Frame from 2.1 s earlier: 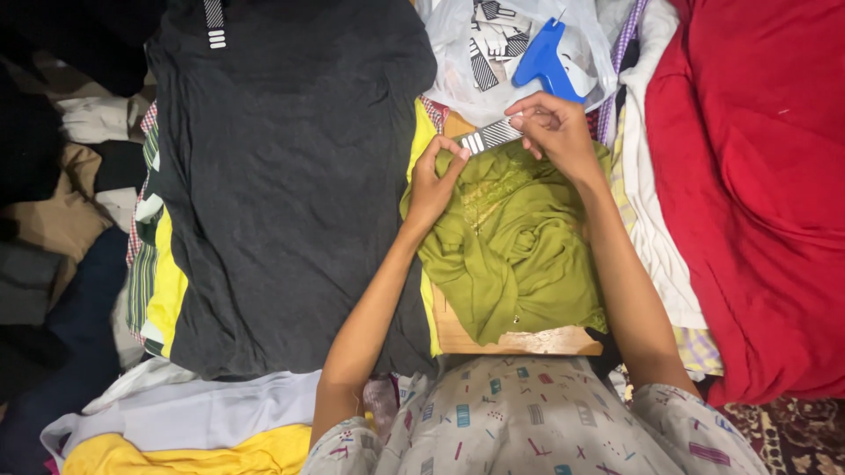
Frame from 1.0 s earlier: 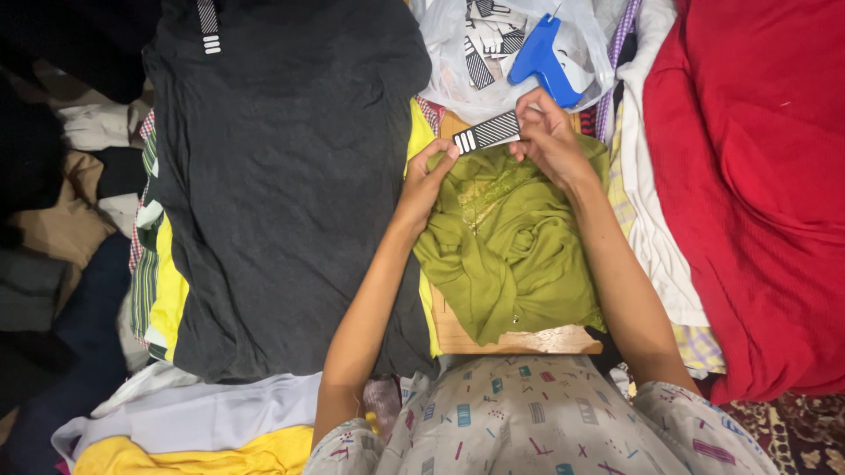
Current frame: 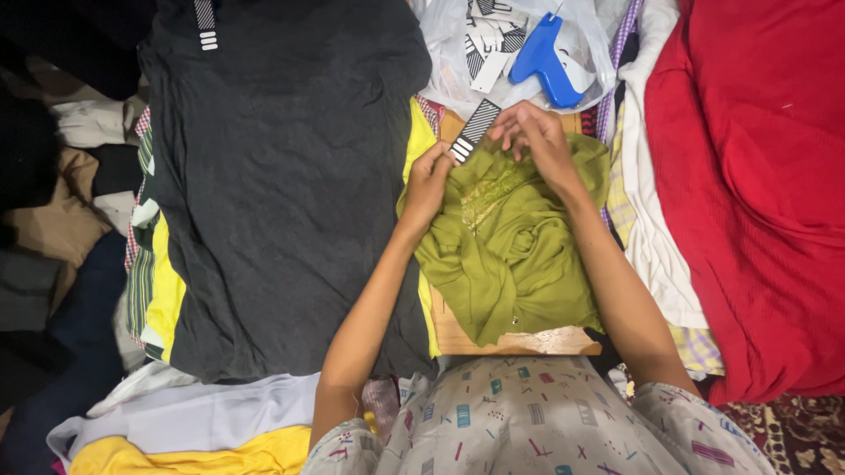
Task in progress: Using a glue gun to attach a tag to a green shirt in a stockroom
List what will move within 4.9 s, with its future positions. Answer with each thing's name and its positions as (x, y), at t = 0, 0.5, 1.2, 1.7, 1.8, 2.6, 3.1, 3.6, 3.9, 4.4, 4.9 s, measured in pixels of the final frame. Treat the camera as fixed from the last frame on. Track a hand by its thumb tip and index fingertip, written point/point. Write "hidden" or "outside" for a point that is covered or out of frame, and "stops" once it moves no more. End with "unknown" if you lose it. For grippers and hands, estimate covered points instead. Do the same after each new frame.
black and white striped tag: (474, 131) (478, 162) (474, 167) (474, 169) (474, 169) (474, 170) (472, 170) (475, 170) (477, 171) (489, 171) (496, 168)
blue tagging gun: (541, 57) (541, 57) (541, 57) (543, 67) (547, 66) (622, 66) (538, 164) (529, 176) stops
left hand: (453, 153)/(458, 162) (485, 169)/(472, 167) (472, 156)/(455, 177) (474, 158)/(459, 179) (475, 159)/(458, 179) (472, 162)/(458, 179) (472, 162)/(467, 157) (476, 163)/(470, 151) (479, 165)/(476, 153) (489, 174)/(487, 157) (491, 170)/(487, 159)
right hand: (519, 111)/(497, 122) (476, 157)/(479, 128) (551, 84)/(569, 47) (544, 97)/(564, 54) (545, 97)/(565, 57) (629, 68)/(597, 50) (524, 165)/(508, 157) (520, 171)/(501, 178) (520, 171)/(500, 179) (522, 173)/(503, 177) (525, 177)/(505, 175)

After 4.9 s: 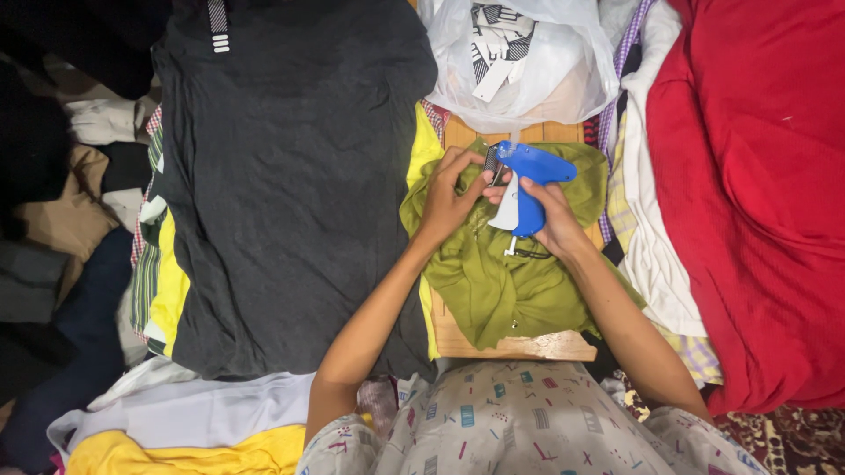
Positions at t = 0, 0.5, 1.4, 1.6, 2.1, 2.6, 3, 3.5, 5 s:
black and white striped tag: (495, 172) (518, 151) (497, 176) (494, 180) (494, 180) (504, 169) (504, 170) (498, 179) (493, 186)
blue tagging gun: (532, 179) (551, 166) (534, 179) (532, 180) (531, 181) (541, 174) (541, 174) (535, 180) (531, 183)
left hand: (490, 173)/(486, 162) (471, 160)/(476, 152) (457, 153)/(461, 139) (460, 152)/(458, 140) (462, 153)/(458, 143) (452, 168)/(469, 144) (459, 154)/(443, 138) (465, 163)/(467, 147) (472, 162)/(476, 152)
right hand: (523, 180)/(505, 178) (548, 164)/(526, 163) (526, 176)/(504, 181) (525, 178)/(501, 181) (527, 178)/(501, 183) (541, 164)/(514, 168) (542, 165)/(515, 169) (532, 176)/(505, 181) (522, 181)/(503, 185)

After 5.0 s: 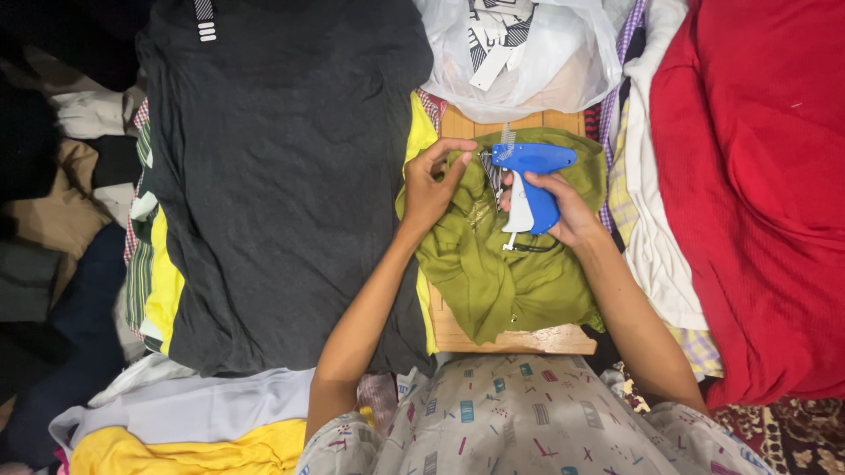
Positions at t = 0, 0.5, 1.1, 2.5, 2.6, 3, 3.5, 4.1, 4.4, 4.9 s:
black and white striped tag: (492, 178) (496, 180) (495, 180) (487, 186) (488, 185) (490, 185) (486, 183) (473, 164) (471, 161) (462, 158)
blue tagging gun: (531, 175) (532, 176) (531, 177) (527, 181) (528, 180) (529, 181) (524, 179) (519, 176) (517, 178) (511, 183)
left hand: (470, 155)/(475, 144) (472, 153)/(479, 141) (477, 157)/(475, 146) (487, 163)/(485, 154) (486, 164)/(485, 154) (488, 165)/(487, 152) (481, 157)/(481, 150) (436, 143)/(435, 140) (430, 146)/(430, 143) (429, 145)/(427, 143)
right hand: (522, 174)/(502, 178) (529, 174)/(503, 181) (529, 172)/(502, 181) (529, 165)/(501, 189) (529, 164)/(501, 191) (525, 163)/(509, 198) (521, 162)/(493, 187) (515, 160)/(490, 185) (512, 164)/(490, 188) (508, 166)/(486, 193)

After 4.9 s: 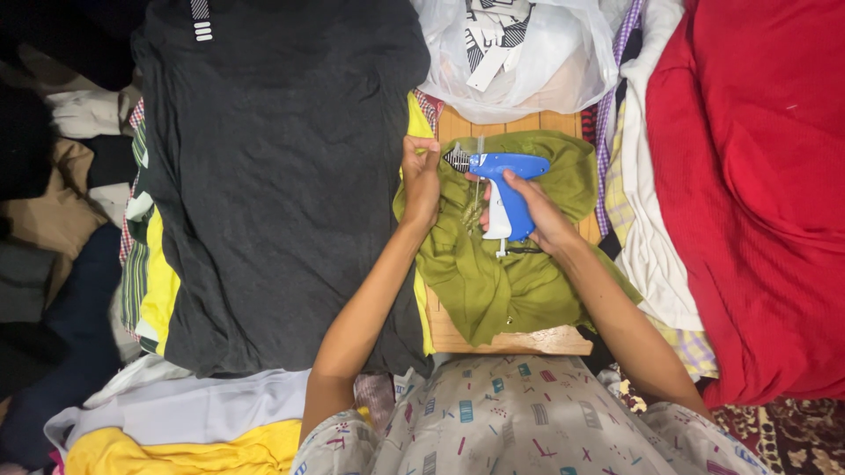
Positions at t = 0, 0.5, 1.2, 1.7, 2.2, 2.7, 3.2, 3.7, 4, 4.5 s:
black and white striped tag: (458, 160) (457, 160) (471, 156) (472, 157) (472, 157) (472, 157) (472, 157) (472, 157) (472, 157) (479, 164)
blue tagging gun: (507, 185) (503, 188) (548, 159) (553, 32) (515, 48) (524, 50) (542, 74) stops
left hand: (425, 146)/(424, 144) (430, 149)/(428, 148) (423, 141)/(421, 141) (430, 139)/(429, 144) (430, 138)/(428, 142) (430, 138)/(429, 143) (426, 144)/(424, 140) (428, 143)/(426, 141) (436, 142)/(432, 147) (443, 145)/(443, 151)
right hand: (503, 168)/(482, 195) (495, 173)/(487, 195) (554, 146)/(518, 161) (550, 71)/(537, 25) (524, 64)/(519, 21) (531, 76)/(538, 31) (557, 170)/(542, 163) (547, 152)/(543, 148) (560, 76)/(558, 78) (557, 113)/(547, 111)

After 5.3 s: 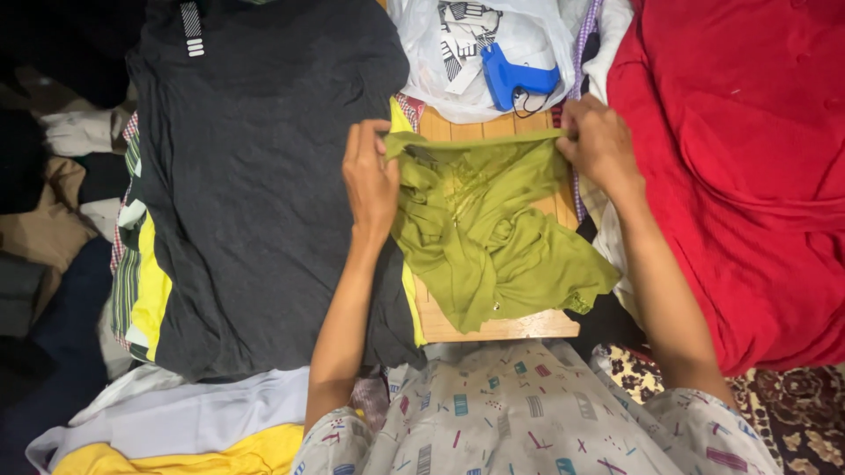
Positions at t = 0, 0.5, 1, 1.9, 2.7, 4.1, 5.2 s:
green buttoned shirt: (491, 224) (499, 218) (497, 218) (490, 233) (491, 249) (284, 240) (289, 127)
black and white striped tag: hidden hidden hidden (405, 207) hidden (218, 192) (180, 23)
left hand: (385, 160)/(386, 126) (388, 150)/(412, 136) (403, 192)/(408, 179) (344, 194)/(359, 188) (435, 239)/(421, 222) (88, 173)/(94, 160) outside
right hand: (560, 142)/(570, 131) (605, 115)/(617, 110) (611, 108)/(602, 101) (545, 229)/(548, 154) (513, 231)/(513, 209) (412, 124)/(403, 120) outside

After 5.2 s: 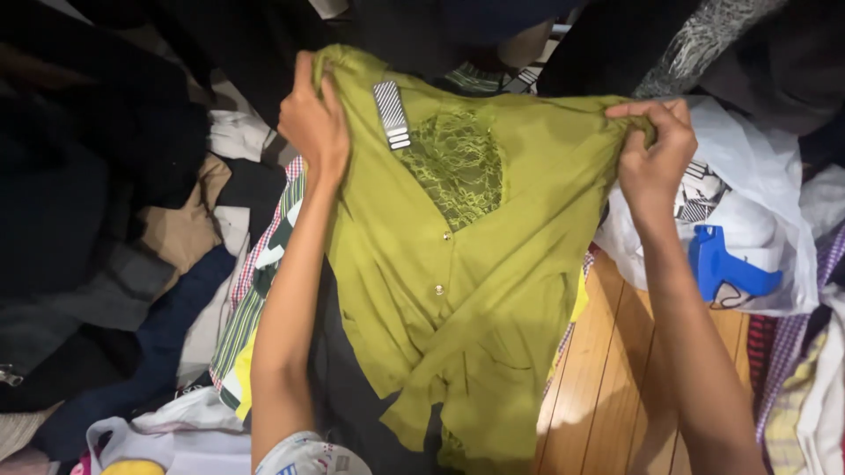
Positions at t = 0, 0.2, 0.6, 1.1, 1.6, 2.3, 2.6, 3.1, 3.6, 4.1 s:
green buttoned shirt: (462, 257) (464, 245) (466, 241) (458, 252) (450, 268) (455, 266) (442, 285) (442, 269) (422, 292) (417, 307)
left hand: (320, 72)/(317, 60) (345, 48)/(346, 48) (367, 77)/(362, 74) (373, 128)/(335, 99) (373, 293)/(351, 267) (376, 308)/(370, 304) (339, 302)/(328, 282) (340, 303)/(341, 289) (308, 316)/(304, 306) (325, 355)/(298, 348)
right hand: (640, 140)/(613, 110) (626, 123)/(625, 71) (585, 138)/(595, 122) (541, 170)/(548, 150) (451, 329)/(441, 314) (410, 364)/(403, 363) (524, 373)/(505, 364) (444, 431)/(456, 385) (507, 407)/(490, 415) (459, 437)/(467, 417)

